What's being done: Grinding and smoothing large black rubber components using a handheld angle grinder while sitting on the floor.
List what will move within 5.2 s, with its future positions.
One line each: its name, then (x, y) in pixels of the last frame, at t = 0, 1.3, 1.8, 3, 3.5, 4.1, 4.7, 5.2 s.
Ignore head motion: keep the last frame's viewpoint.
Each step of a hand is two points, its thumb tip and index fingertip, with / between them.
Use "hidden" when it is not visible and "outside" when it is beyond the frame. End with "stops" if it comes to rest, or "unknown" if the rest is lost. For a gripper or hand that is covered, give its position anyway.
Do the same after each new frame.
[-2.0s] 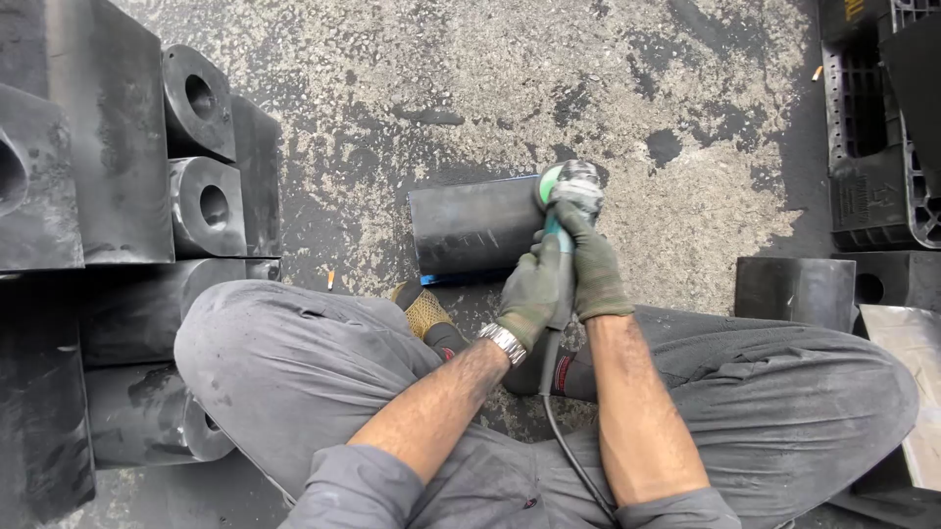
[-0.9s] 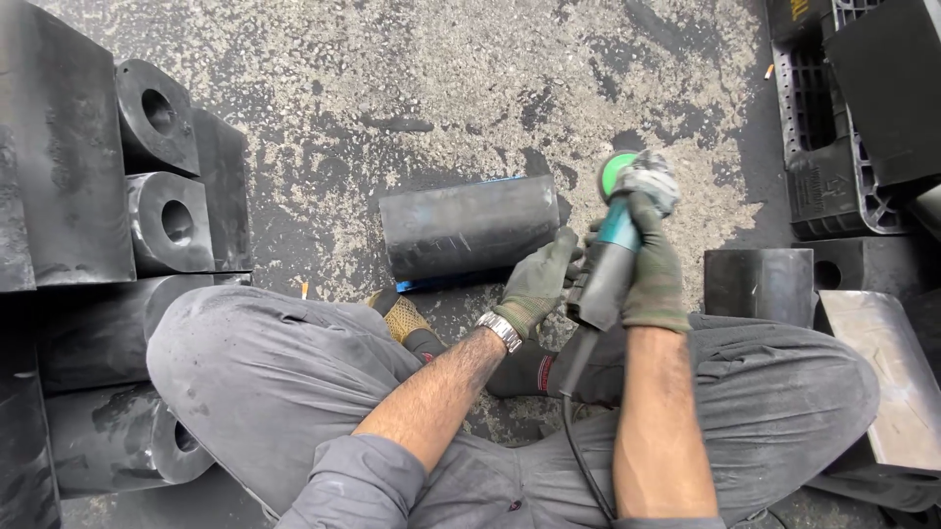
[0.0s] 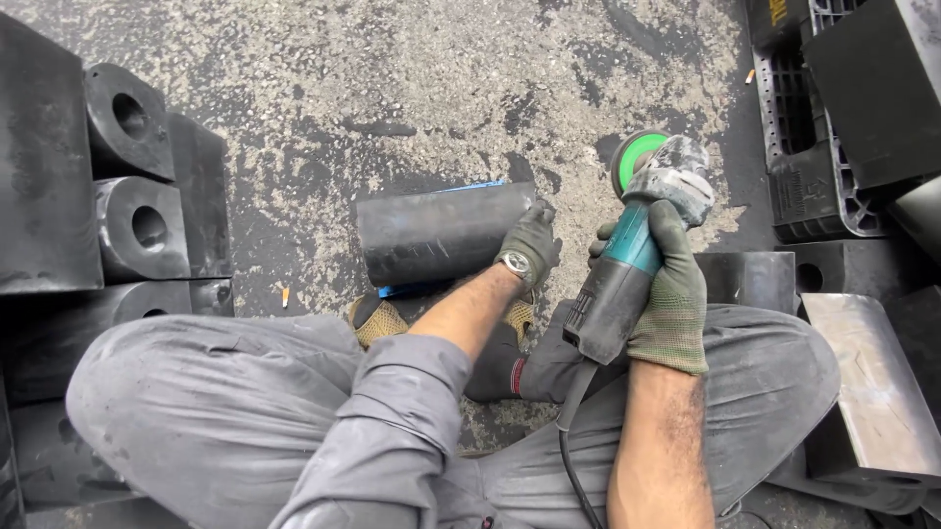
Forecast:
teal angle grinder with green disc: (640, 240) (633, 247) (629, 249) (625, 264) (621, 361) (534, 412) (534, 406) (526, 408)
black D-shaped rubber block with hole: (447, 234) (340, 249) (446, 248) (461, 238) (462, 244) (457, 238) stops
left hand: (554, 255)/(543, 241) (323, 158)/(312, 171) (504, 318)/(498, 221) (518, 287)/(526, 205) (499, 213)/(485, 215) (442, 178)/(449, 171) stops
right hand: (667, 206)/(630, 211) (655, 211)/(623, 216) (652, 212)/(619, 211) (647, 238)/(613, 234) (644, 345)/(600, 323) (531, 393)/(511, 388) (531, 385)/(510, 386) (519, 389)/(504, 386)

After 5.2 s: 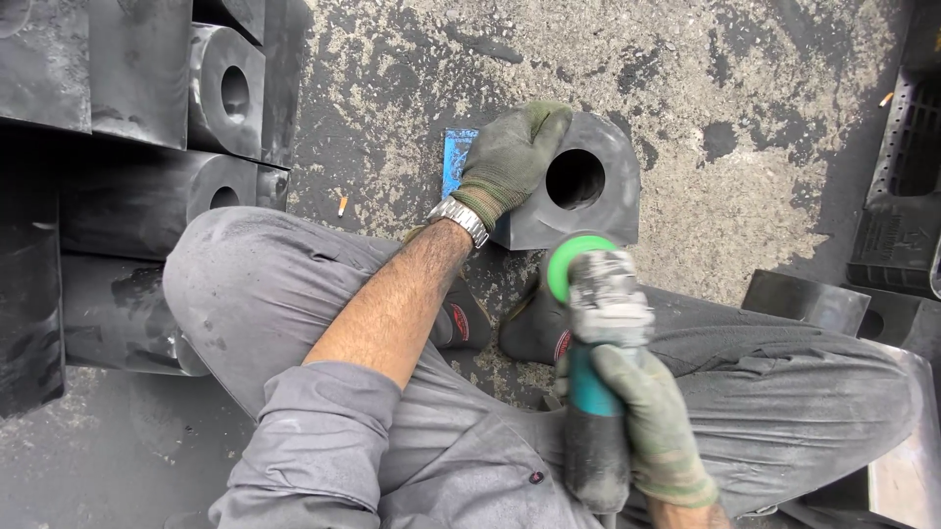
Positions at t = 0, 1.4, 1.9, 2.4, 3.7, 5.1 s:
teal angle grinder with green disc: (601, 372) (680, 368) (606, 370) (611, 335) (601, 333) (593, 340)
left hand: (567, 117)/(564, 116) (566, 119)/(562, 118) (523, 116)/(496, 155) (600, 413)/(594, 405) (593, 385)/(570, 407) (592, 392)/(576, 414)
right hand: (605, 352)/(576, 347) (709, 350)/(663, 336) (611, 355)/(582, 354) (626, 333)/(592, 315) (607, 329)/(575, 317) (596, 333)/(575, 316)

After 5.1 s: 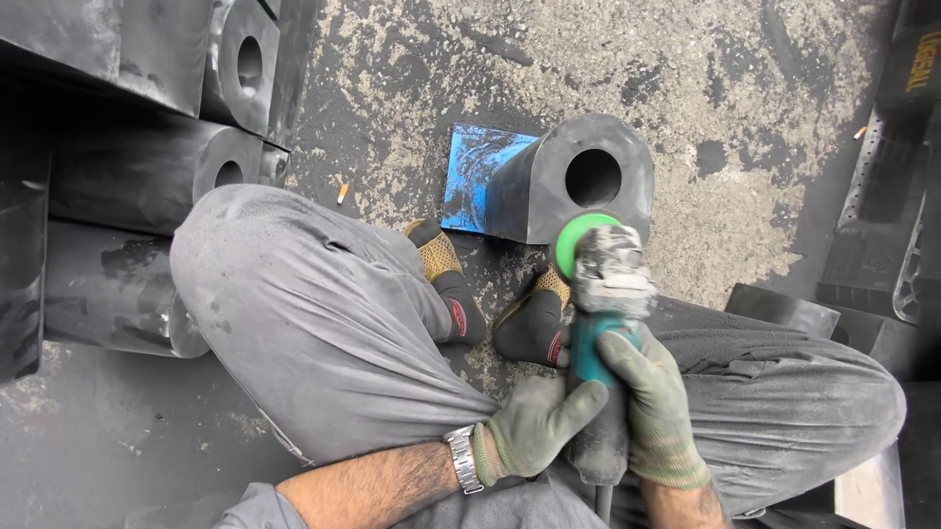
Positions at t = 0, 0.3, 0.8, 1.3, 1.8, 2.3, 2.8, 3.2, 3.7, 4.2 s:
teal angle grinder with green disc: (603, 344) (613, 346) (604, 337) (589, 330) (584, 338) (605, 348) (614, 329) (622, 323) (711, 359) (623, 376)
left hand: (603, 395)/(578, 418) (605, 393)/(577, 416) (603, 391)/(576, 411) (593, 383)/(571, 410) (596, 396)/(580, 414) (607, 408)/(583, 423) (618, 383)/(599, 402) (626, 376)/(610, 401) (715, 462)/(668, 409) (604, 135)/(566, 128)
right hand: (610, 337)/(585, 319) (621, 336)/(592, 321) (612, 331)/(588, 310) (591, 324)/(573, 301) (587, 335)/(569, 308) (611, 347)/(585, 328) (618, 324)/(590, 306) (627, 318)/(604, 298) (735, 372)/(685, 338) (620, 383)/(606, 356)

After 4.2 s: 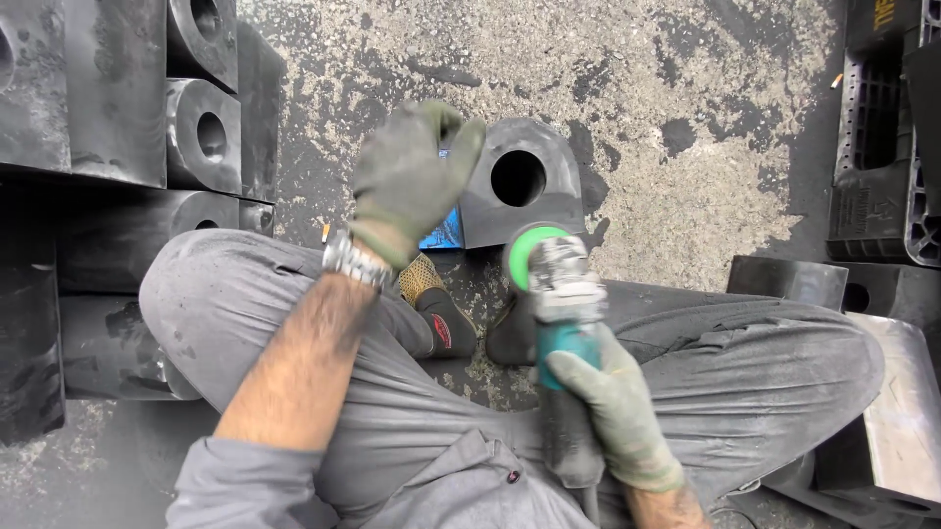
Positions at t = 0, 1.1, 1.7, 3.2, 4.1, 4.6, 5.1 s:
teal angle grinder with green disc: (565, 350) (658, 337) (543, 373) (600, 323) (572, 328) (579, 321) (576, 350)
black D-shaped rubber block with hole: (518, 184) (513, 183) (514, 198) stops
left hand: (486, 131)/(458, 132) (499, 174)/(458, 118) (517, 177)/(556, 131) (536, 126)/(522, 132) (536, 114)/(509, 147) (532, 111)/(518, 132) (536, 108)/(501, 141)
right hand: (556, 356)/(551, 334) (662, 348)/(638, 330) (532, 397)/(534, 352) (597, 329)/(589, 312) (565, 332)/(559, 309) (574, 323)/(565, 312) (570, 360)/(564, 340)

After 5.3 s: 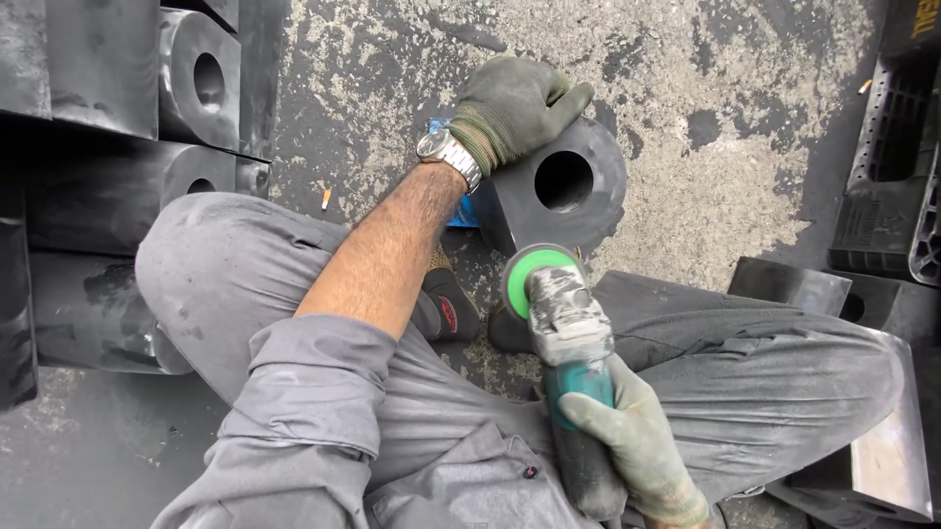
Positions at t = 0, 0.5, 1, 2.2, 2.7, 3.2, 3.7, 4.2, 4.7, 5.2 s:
teal angle grinder with green disc: (573, 376) (585, 363) (597, 360) (632, 319) (622, 335) (617, 352) (613, 355) (666, 341) (576, 375) (578, 385)
black D-shaped rubber block with hole: (553, 185) (548, 185) (549, 188) (540, 186) (537, 182) (538, 182) (539, 179) (537, 182) (534, 184) (527, 190)
left hand: (589, 93)/(551, 126) (540, 180)/(453, 139) (538, 182)/(477, 107) (553, 161)/(542, 87) (558, 153)/(533, 86) (561, 150)/(534, 83) (554, 159)/(529, 85) (534, 165)/(538, 87) (533, 176)/(586, 119) (568, 146)/(574, 120)
right hand: (566, 397)/(559, 358) (581, 379)/(570, 343) (595, 371)/(581, 335) (631, 325)/(616, 304) (619, 346)/(606, 323) (613, 365)/(603, 342) (610, 369)/(598, 341) (669, 362)/(643, 335) (572, 398)/(563, 364) (575, 413)/(566, 373)

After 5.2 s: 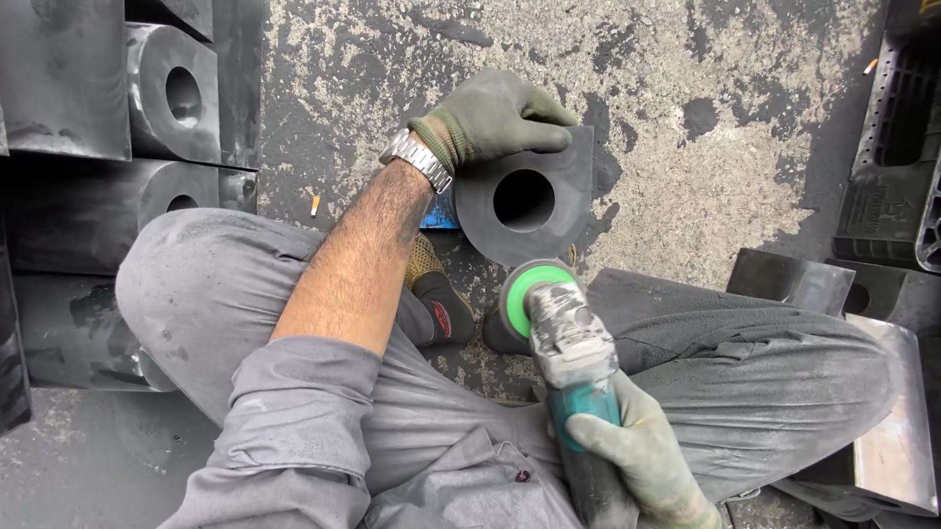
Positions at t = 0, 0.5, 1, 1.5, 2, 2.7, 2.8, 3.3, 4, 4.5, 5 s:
teal angle grinder with green disc: (576, 391) (596, 370) (589, 374) (602, 358) (613, 332) (600, 274) (610, 275) (603, 326) (602, 353) (601, 358) (720, 348)
left hand: (563, 147)/(569, 120) (565, 98)/(539, 116) (567, 88)/(536, 118) (559, 77)/(530, 111) (556, 69)/(524, 114) (549, 62)/(521, 109) (548, 59)/(521, 111) (547, 57)/(524, 104) (545, 57)/(524, 105) (546, 51)/(524, 104) (541, 70)/(511, 119)
right hand: (573, 421)/(564, 379) (593, 387)/(579, 359) (586, 397)/(575, 357) (596, 369)/(592, 338) (610, 342)/(598, 323) (597, 282)/(588, 262) (606, 285)/(595, 269) (597, 338)/(587, 310) (599, 370)/(591, 335) (597, 374)/(590, 342) (734, 365)/(703, 323)

